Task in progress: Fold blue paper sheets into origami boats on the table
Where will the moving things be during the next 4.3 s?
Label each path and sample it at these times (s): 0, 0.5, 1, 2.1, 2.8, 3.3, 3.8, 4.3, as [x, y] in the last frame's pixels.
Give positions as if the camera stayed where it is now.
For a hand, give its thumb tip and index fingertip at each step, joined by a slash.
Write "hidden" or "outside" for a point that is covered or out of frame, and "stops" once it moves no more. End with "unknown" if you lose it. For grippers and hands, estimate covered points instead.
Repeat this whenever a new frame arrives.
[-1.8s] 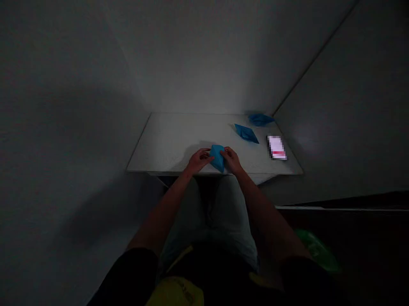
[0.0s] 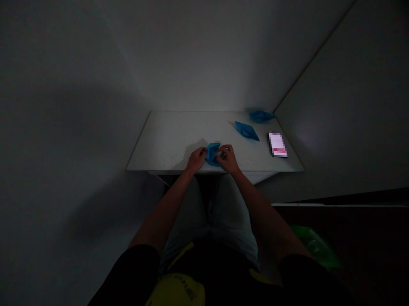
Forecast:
left hand: [206, 150]/[209, 153] [208, 152]/[210, 154] [208, 151]/[208, 144] [211, 152]/[211, 149] [208, 150]/[206, 148] [209, 152]/[203, 148] [215, 154]/[219, 151] [210, 145]/[218, 152]
right hand: [214, 156]/[216, 153] [213, 156]/[215, 152] [217, 154]/[217, 155] [214, 145]/[216, 149] [217, 135]/[220, 141] [212, 145]/[217, 140] [219, 143]/[220, 144] [223, 140]/[225, 140]

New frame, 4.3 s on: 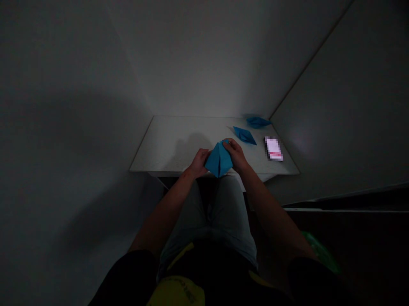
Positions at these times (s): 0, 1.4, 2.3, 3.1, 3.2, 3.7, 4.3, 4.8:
blue origami paper sheet: [219, 160] [217, 150] [213, 148] [202, 146] [203, 147] [198, 147] [200, 148] [208, 167]
left hand: [210, 148]/[217, 154] [203, 145]/[206, 144] [202, 141]/[207, 145] [202, 141]/[199, 144] [204, 142]/[201, 145] [197, 141]/[192, 141] [206, 148]/[191, 130] [209, 164]/[215, 158]
right hand: [223, 142]/[224, 143] [231, 146]/[225, 145] [229, 152]/[218, 151] [210, 168]/[223, 148] [210, 166]/[219, 148] [213, 166]/[216, 150] [215, 162]/[216, 154] [216, 162]/[213, 159]

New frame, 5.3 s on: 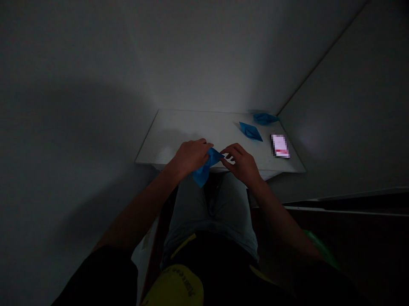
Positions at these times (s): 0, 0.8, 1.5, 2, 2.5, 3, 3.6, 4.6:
blue origami paper sheet: [206, 166] [210, 162] [205, 170] [210, 159] [212, 164] [212, 169] [211, 176] [213, 175]
left hand: [211, 155]/[214, 149] [208, 154]/[212, 147] [207, 154]/[212, 147] [206, 148]/[209, 139] [205, 151]/[208, 136] [208, 158]/[211, 149] [209, 153]/[212, 151] [204, 157]/[206, 155]
right hand: [219, 160]/[220, 156] [222, 156]/[217, 150] [217, 165]/[212, 164] [212, 165]/[217, 165] [217, 163]/[219, 164] [220, 166]/[221, 168] [221, 168]/[221, 168] [223, 169]/[226, 171]

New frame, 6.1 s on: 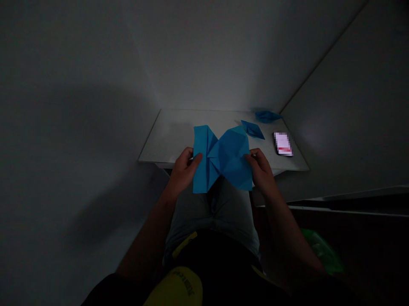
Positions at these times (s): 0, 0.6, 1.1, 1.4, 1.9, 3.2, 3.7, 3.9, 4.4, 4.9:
blue origami paper sheet: [221, 159] [222, 161] [224, 154] [212, 151] [205, 150] [172, 144] [166, 140] stops
blue origami paper sheet: [253, 129] [253, 129] [253, 129] [253, 129] [253, 129] [253, 129] [239, 137] [229, 144] [225, 146] [224, 146]
left hand: [202, 155]/[198, 159] [201, 152]/[202, 155] [191, 151]/[191, 155] [182, 147]/[180, 149] [207, 155]/[201, 144] [191, 140]/[190, 131] [201, 134]/[197, 128] [212, 144]/[207, 136] [215, 146]/[215, 141] [214, 143]/[212, 145]
right hand: [245, 154]/[248, 159] [242, 156]/[240, 158] [261, 152]/[249, 147] [245, 149]/[247, 151] [224, 147]/[225, 142] [253, 139]/[255, 135] [250, 140]/[247, 139] [238, 143]/[236, 142] [236, 147]/[238, 140] [236, 145]/[236, 145]

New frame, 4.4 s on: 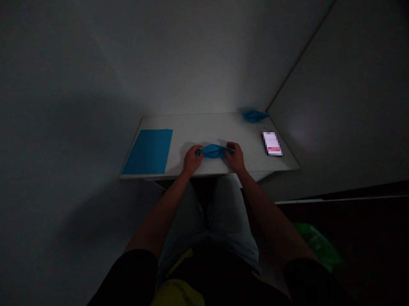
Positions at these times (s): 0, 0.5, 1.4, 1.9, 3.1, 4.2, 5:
blue origami paper sheet: [213, 151] [212, 151] [209, 153] [205, 150] [216, 156] [218, 161] [218, 161]
left hand: [203, 151]/[203, 146] [202, 149]/[200, 151] [196, 148]/[197, 150] [187, 145]/[192, 148] [214, 151]/[217, 147] [212, 153]/[217, 155] [214, 156]/[216, 148]
right hand: [225, 151]/[226, 143] [224, 148]/[225, 148] [223, 147]/[223, 150] [219, 151]/[220, 152] [220, 150]/[222, 150] [217, 150]/[222, 151] [223, 150]/[224, 152]

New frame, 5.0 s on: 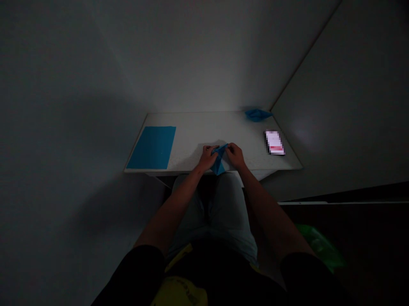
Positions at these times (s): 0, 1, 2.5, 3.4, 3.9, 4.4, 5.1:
blue origami paper sheet: [219, 159] [218, 157] [221, 161] [220, 152] [212, 149] [211, 154] [213, 158]
left hand: [216, 154]/[218, 146] [210, 151]/[211, 150] [210, 142]/[211, 144] [203, 147]/[203, 151] [186, 138]/[185, 135] [212, 160]/[210, 148] [201, 147]/[195, 138]
right hand: [225, 149]/[226, 150] [220, 151]/[223, 148] [221, 152]/[221, 151] [234, 143]/[232, 141] [236, 143]/[237, 143] [223, 152]/[219, 144] [211, 143]/[216, 133]

